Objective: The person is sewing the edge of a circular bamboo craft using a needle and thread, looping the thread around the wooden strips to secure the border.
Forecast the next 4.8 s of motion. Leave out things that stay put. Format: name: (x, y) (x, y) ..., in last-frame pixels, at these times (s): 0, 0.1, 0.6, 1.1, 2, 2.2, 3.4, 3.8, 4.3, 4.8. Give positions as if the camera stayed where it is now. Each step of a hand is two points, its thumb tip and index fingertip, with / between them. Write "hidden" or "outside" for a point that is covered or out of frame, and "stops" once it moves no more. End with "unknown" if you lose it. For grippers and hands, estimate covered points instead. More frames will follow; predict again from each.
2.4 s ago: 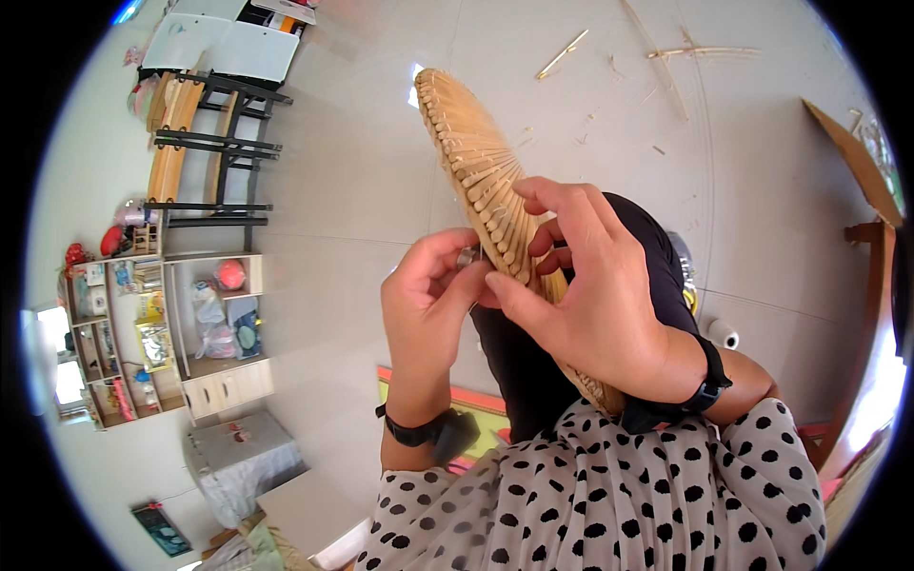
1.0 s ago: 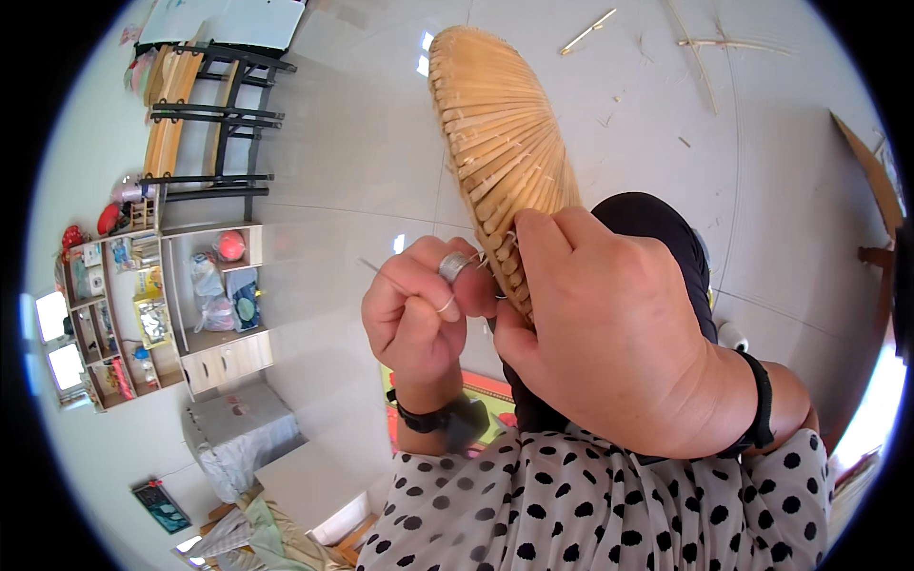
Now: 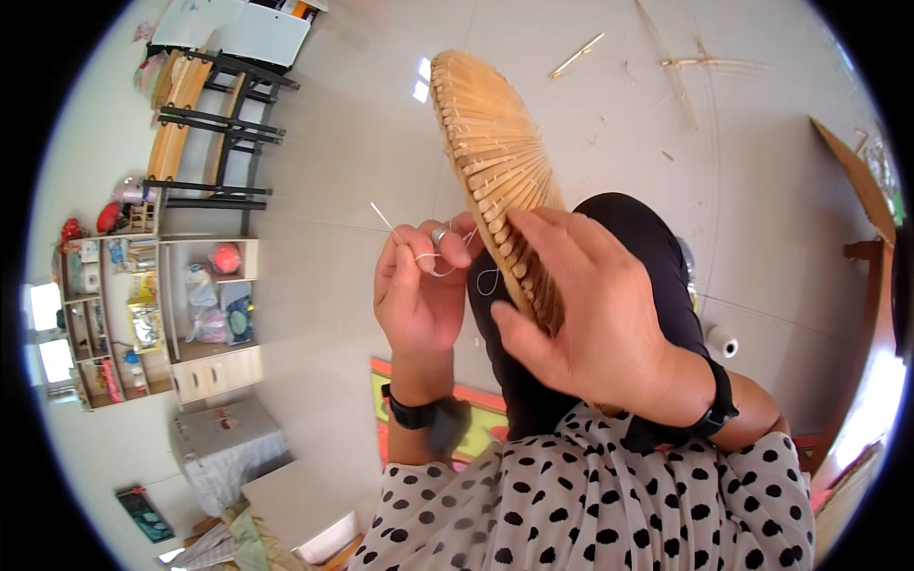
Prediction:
round woven bamboo mat: (511, 193) (517, 181) (534, 165) (567, 233) (538, 232) (535, 238) (538, 229) stops
sewing needle with white thread: (386, 221) (391, 225) (400, 236) (507, 237) (466, 233) (507, 225) (530, 215) (529, 216) (529, 214) (522, 215)
left hand: (393, 245)/(422, 270) (395, 245)/(423, 272) (410, 255)/(436, 279) (503, 246)/(532, 270) (447, 251)/(453, 229) (497, 259)/(496, 244) (513, 245)/(514, 237) (513, 245)/(513, 237) (510, 245)/(510, 237) (495, 247)/(499, 241)
right hand: (513, 309)/(526, 218) (517, 327)/(528, 228) (534, 318)/(537, 220) (568, 258)/(597, 203) (580, 228)/(595, 182) (580, 227)/(594, 175) (588, 229)/(598, 184) (586, 230)/(594, 187) (584, 230)/(592, 187) (573, 234)/(581, 190)

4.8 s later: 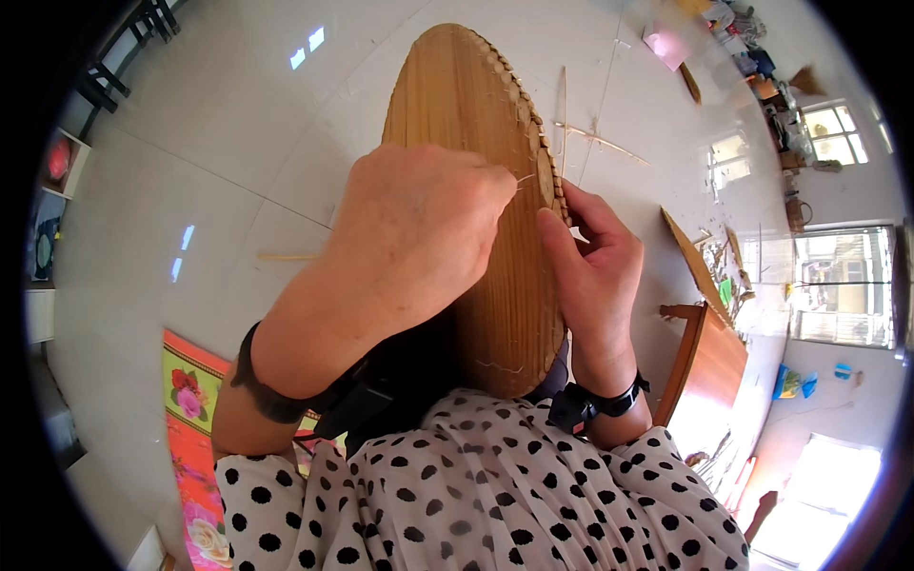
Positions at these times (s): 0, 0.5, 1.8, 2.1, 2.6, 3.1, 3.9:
round woven bamboo mat: (493, 200) (498, 206) (445, 171) (446, 158) (455, 162) (450, 159) (456, 154)
sewing needle with white thread: (524, 178) (526, 177) (397, 207) (383, 214) (381, 208) (370, 212) (366, 214)
left hand: (472, 199)/(482, 194) (476, 191)/(484, 184) (346, 233)/(377, 210) (339, 235)/(371, 215) (341, 225)/(362, 208) (329, 224)/(347, 210) (323, 224)/(346, 205)
right hand: (540, 215)/(552, 184) (531, 217)/(543, 185) (443, 270)/(450, 197) (435, 282)/(444, 205) (447, 277)/(456, 190) (439, 281)/(449, 191) (435, 282)/(446, 193)

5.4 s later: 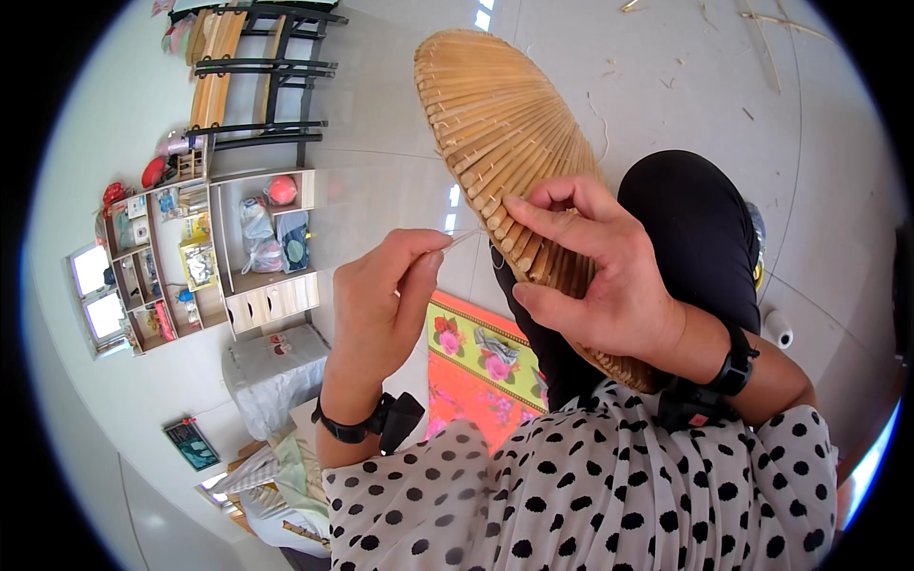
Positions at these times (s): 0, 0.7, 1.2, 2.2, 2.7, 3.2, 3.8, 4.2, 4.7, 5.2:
round woven bamboo mat: (521, 168) (529, 165) (528, 167) (539, 164) (542, 167) (518, 200) (557, 162) (553, 77) (634, 41) (637, 131)
sewing needle with white thread: (461, 240) (472, 232) (476, 231) (525, 205) (553, 203) (551, 161) (545, 93) (536, 37) (602, 157) (630, 231)
left hand: (433, 258)/(441, 245) (443, 248)/(449, 239) (445, 246)/(452, 236) (473, 236)/(474, 232) (490, 239)/(483, 204) (382, 197)/(412, 136) (413, 113)/(399, 99) (491, 61)/(452, 73) (633, 149)/(602, 131) (640, 209)/(652, 191)
right hand: (526, 293)/(516, 211) (533, 290)/(523, 212) (534, 288)/(524, 209) (537, 287)/(521, 207) (534, 290)/(526, 207) (514, 292)/(504, 218) (547, 181)/(506, 134) (587, 102)/(566, 81) (656, 100)/(668, 87) (651, 146)/(682, 136)

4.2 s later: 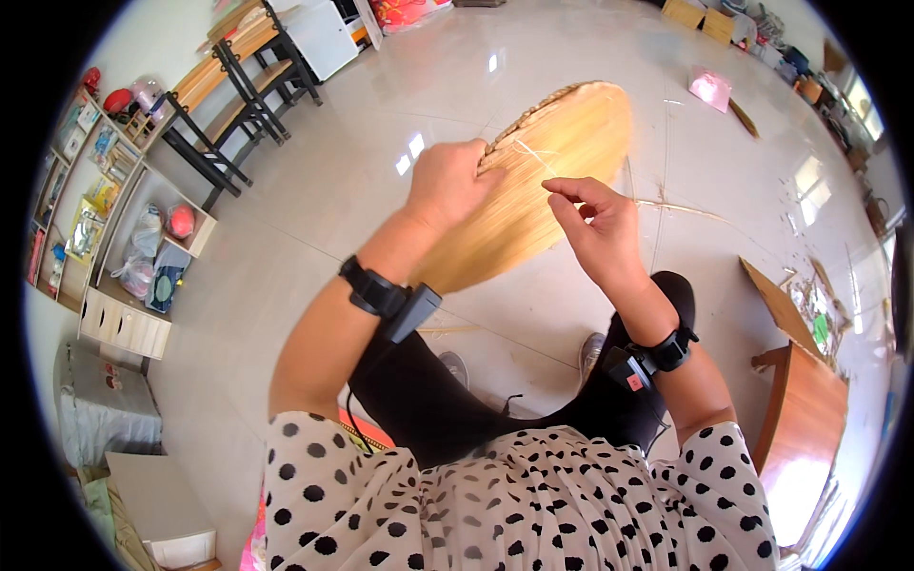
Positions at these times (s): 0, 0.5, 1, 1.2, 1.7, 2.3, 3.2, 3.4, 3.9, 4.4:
round woven bamboo mat: (526, 193) (570, 187) (555, 235) (544, 236) (546, 233) (559, 218) (550, 239) (526, 235) (539, 247) (543, 265)
sewing needle with white thread: (546, 166) (544, 234) (540, 291) hidden hidden hidden (452, 266) (443, 256) (488, 242) (243, 282)
left hand: (500, 173)/(474, 169) (550, 245)/(535, 232) (550, 274)/(557, 267) (552, 270)/(558, 270) (508, 268)/(515, 270) (497, 265)/(504, 261) (439, 271)/(442, 266) (433, 273)/(433, 271) (484, 251)/(504, 247) (234, 277)/(239, 274)
right hand: (554, 198)/(547, 188) (573, 216)/(577, 216) (564, 238)/(577, 243) (560, 253)/(572, 258) (541, 280)/(551, 279) (514, 261)/(529, 261) (551, 257)/(562, 264) (546, 262)/(559, 265) (562, 285)/(576, 272) (575, 283)/(588, 274)

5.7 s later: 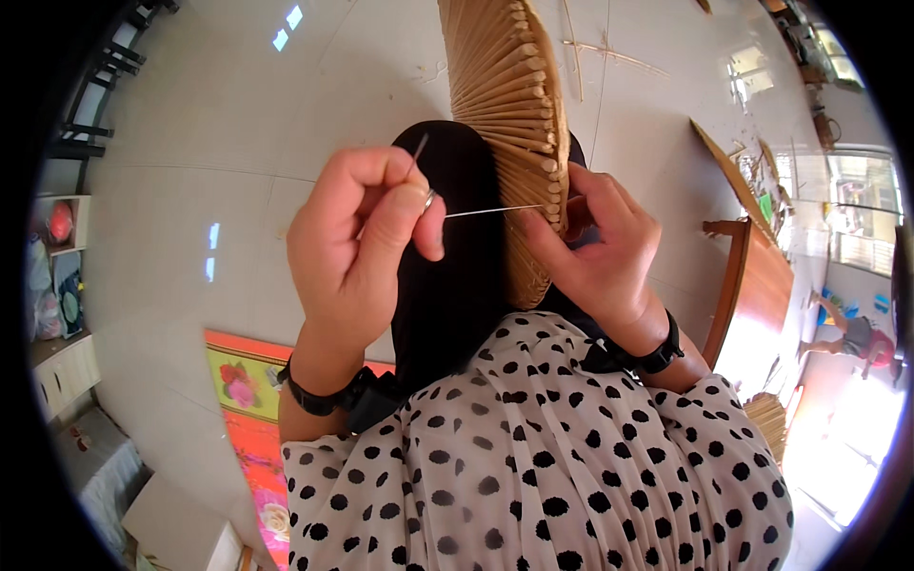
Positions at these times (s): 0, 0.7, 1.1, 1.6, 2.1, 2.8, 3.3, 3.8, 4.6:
round woven bamboo mat: (514, 128) (510, 130) (500, 133) (501, 121) (503, 121) (514, 123) (515, 89) stops
sewing needle with white thread: (418, 153) (429, 129) (430, 167) (529, 208) (533, 206) (498, 212) (460, 232) (457, 237) (471, 231)
left hand: (407, 182)/(413, 180) (413, 156)/(418, 154) (390, 198)/(392, 182) (484, 225)/(505, 203) (489, 227)/(508, 201) (465, 229)/(477, 211) (425, 250)/(438, 235) (421, 255)/(441, 240) (445, 239)/(465, 229)
right hand: (525, 215)/(556, 167) (534, 206)/(553, 172) (538, 216)/(560, 180) (550, 211)/(567, 184) (550, 212)/(568, 185) (518, 220)/(545, 185) (507, 244)/(545, 198) (516, 267)/(546, 216) (521, 255)/(555, 213)

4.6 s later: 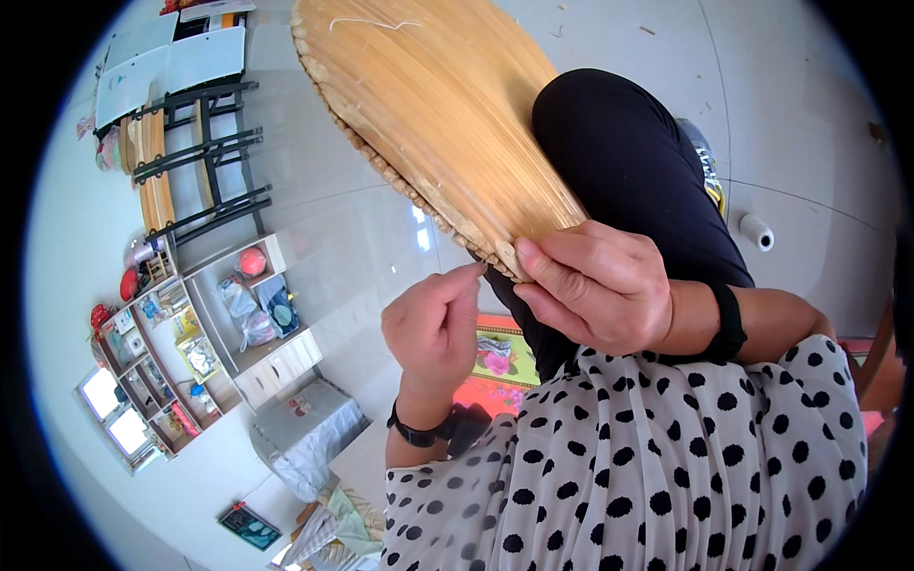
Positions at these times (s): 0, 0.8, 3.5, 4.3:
round woven bamboo mat: (446, 126) (497, 176) (474, 172) (471, 159)
sewing needle with white thread: (488, 263) (504, 244) hidden (483, 258)
left hand: (467, 276)/(474, 268) (480, 261)/(485, 247) unknown
right hand: (531, 281)/(531, 245) (538, 252)/(536, 219) (535, 246)/(524, 227) (554, 239)/(544, 215)

